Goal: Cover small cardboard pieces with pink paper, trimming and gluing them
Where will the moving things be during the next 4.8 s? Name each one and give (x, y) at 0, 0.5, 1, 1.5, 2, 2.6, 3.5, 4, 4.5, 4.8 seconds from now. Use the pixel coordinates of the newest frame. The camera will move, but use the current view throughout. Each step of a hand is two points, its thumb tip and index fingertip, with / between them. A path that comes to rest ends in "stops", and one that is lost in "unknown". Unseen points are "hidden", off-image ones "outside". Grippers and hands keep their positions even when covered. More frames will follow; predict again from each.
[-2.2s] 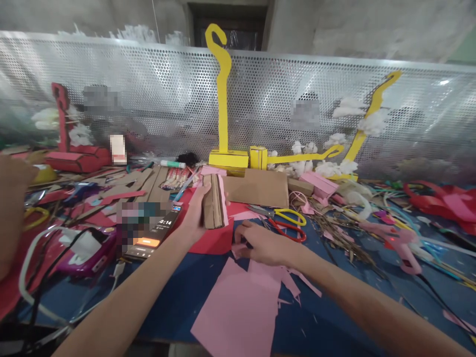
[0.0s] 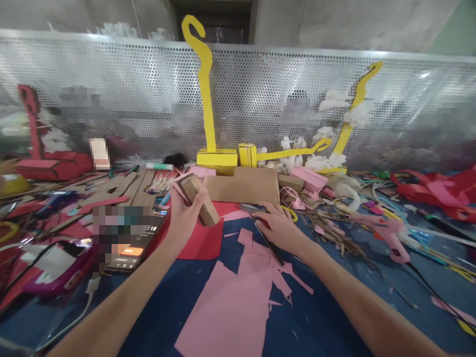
long cardboard box partly covered in pink paper: (199, 199) (200, 202) (209, 204) (217, 206) (228, 225) (230, 227) (229, 218) (231, 225) (229, 216) (230, 215)
small pink paper square: hidden hidden (243, 219) (249, 208) (246, 224) (246, 226) (251, 214) (245, 220) (255, 212) (251, 215)
right hand: (258, 221)/(252, 218) (253, 224)/(247, 221) (245, 222)/(242, 219) (247, 212)/(245, 207) (244, 224)/(250, 219) (246, 221)/(254, 225) (254, 211)/(258, 219) (250, 213)/(256, 225) (258, 207)/(260, 213) (254, 209)/(254, 216)

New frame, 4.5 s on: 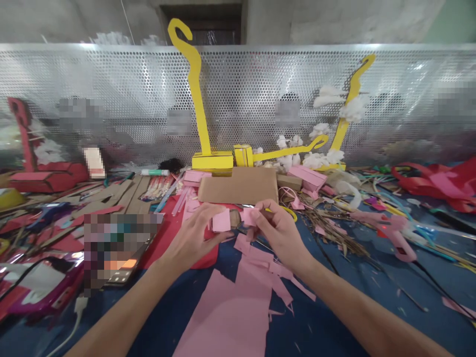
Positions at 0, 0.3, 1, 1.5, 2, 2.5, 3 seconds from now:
long cardboard box partly covered in pink paper: (225, 221) (225, 220) (227, 229) (225, 227) (225, 229) (228, 234) (229, 232)
small pink paper square: (250, 216) (246, 220) (234, 226) (241, 222) (240, 228) (243, 233) (240, 231)
left hand: (228, 232)/(224, 211) (227, 232)/(226, 208) (231, 237)/(232, 214) (229, 236)/(232, 218) (230, 239)/(232, 221) (231, 243)/(236, 225) (229, 240)/(244, 232)
right hand: (253, 212)/(256, 216) (249, 213)/(249, 221) (244, 221)/(243, 222) (247, 220)/(251, 222) (244, 228)/(248, 225) (243, 233)/(247, 219) (242, 231)/(245, 221)

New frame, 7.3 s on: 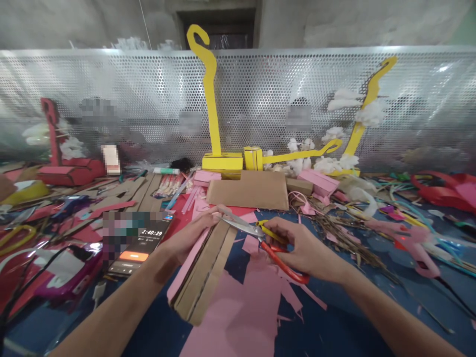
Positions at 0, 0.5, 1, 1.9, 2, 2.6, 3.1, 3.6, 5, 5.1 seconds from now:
long cardboard box partly covered in pink paper: hidden (200, 271) (203, 270) (202, 273) (203, 272) (209, 267) (214, 263) stops
scissors with yellow and red handles: (262, 236) (262, 237) (263, 236) (261, 233) (261, 233) (259, 236) (271, 223) (266, 233) stops
right hand: (263, 252)/(266, 242) (262, 252)/(267, 247) (263, 253)/(275, 244) (263, 247)/(262, 233) (264, 248)/(262, 234) (267, 253)/(266, 243) (271, 243)/(270, 220) (269, 248)/(264, 229) (271, 245)/(274, 239) (271, 245)/(273, 239)

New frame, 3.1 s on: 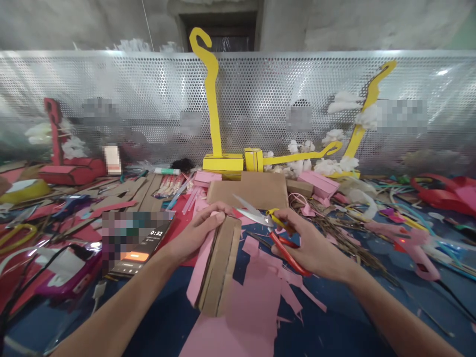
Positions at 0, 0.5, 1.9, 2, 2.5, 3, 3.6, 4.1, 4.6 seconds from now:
long cardboard box partly covered in pink paper: (214, 264) (212, 265) (215, 263) (214, 263) (231, 241) (233, 248) stops
small pink paper square: (223, 215) hidden (226, 219) (226, 219) (234, 215) (242, 230) stops
scissors with yellow and red handles: (271, 224) (266, 234) (266, 234) (266, 234) (277, 213) (279, 211) (292, 211) (285, 212) (300, 203)
left hand: (226, 213)/(229, 217) (227, 218)/(230, 223) (229, 222)/(232, 226) (229, 222)/(231, 226) (233, 224)/(236, 216) (242, 247)/(242, 229) stops
right hand: (271, 244)/(270, 221) (269, 249)/(264, 230) (271, 246)/(274, 240) (271, 246)/(273, 240) (272, 230)/(279, 221) (275, 229)/(281, 213) (299, 223)/(297, 203) (287, 222)/(290, 209) (303, 218)/(306, 197)

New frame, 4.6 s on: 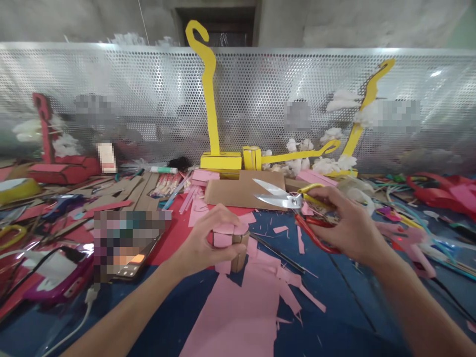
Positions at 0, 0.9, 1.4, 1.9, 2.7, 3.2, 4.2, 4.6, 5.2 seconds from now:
small pink paper square: (240, 229) (240, 233) (240, 232) (241, 233) (242, 231) (242, 232) (241, 232) (241, 232) (238, 239)
scissors with yellow and red handles: (299, 202) (300, 229) (301, 247) (304, 246) (302, 249) (299, 247) (311, 246) (313, 247) (310, 242)
left hand: (239, 246)/(239, 228) (241, 249)/(240, 229) (241, 250)/(240, 231) (243, 253)/(241, 232) (244, 253)/(241, 234) (243, 253)/(241, 234) (242, 251)/(239, 234) (237, 250)/(237, 230) (234, 259)/(240, 237)

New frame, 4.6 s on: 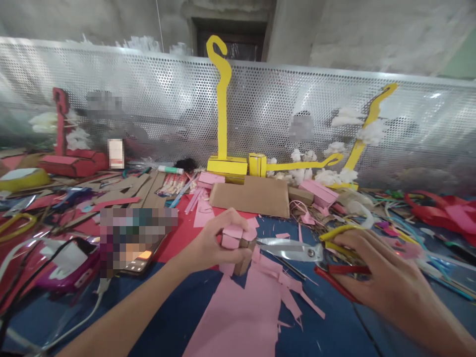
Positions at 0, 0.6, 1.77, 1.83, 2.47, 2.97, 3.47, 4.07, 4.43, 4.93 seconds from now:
long cardboard box partly covered in pink paper: (237, 248) (237, 250) (234, 249) (234, 249) (234, 250) (235, 250) (235, 254) (232, 282) (228, 295) (226, 297)
small pink paper square: (249, 235) (247, 242) (245, 246) (245, 245) (246, 246) (247, 247) (240, 249) (231, 253) (233, 271) (229, 273)
scissors with yellow and red handles: (317, 254) (314, 249) (302, 255) (302, 255) (307, 257) (320, 255) (325, 258) (302, 268) (292, 274) (287, 281)
left hand: (244, 252)/(245, 233) (242, 260)/(249, 240) (244, 267)/(248, 246) (244, 268)/(248, 246) (241, 273)/(248, 247) (241, 270)/(246, 246) (240, 269)/(241, 247) (227, 294)/(231, 252) (224, 322)/(232, 269) (220, 319)/(232, 275)
right hand: (335, 258)/(331, 244) (332, 252)/(328, 240) (325, 252)/(317, 248) (326, 251)/(317, 249) (333, 258)/(331, 272) (330, 256)/(329, 244) (330, 263)/(333, 247) (318, 267)/(312, 249) (308, 272)/(302, 256) (308, 277)/(301, 264)

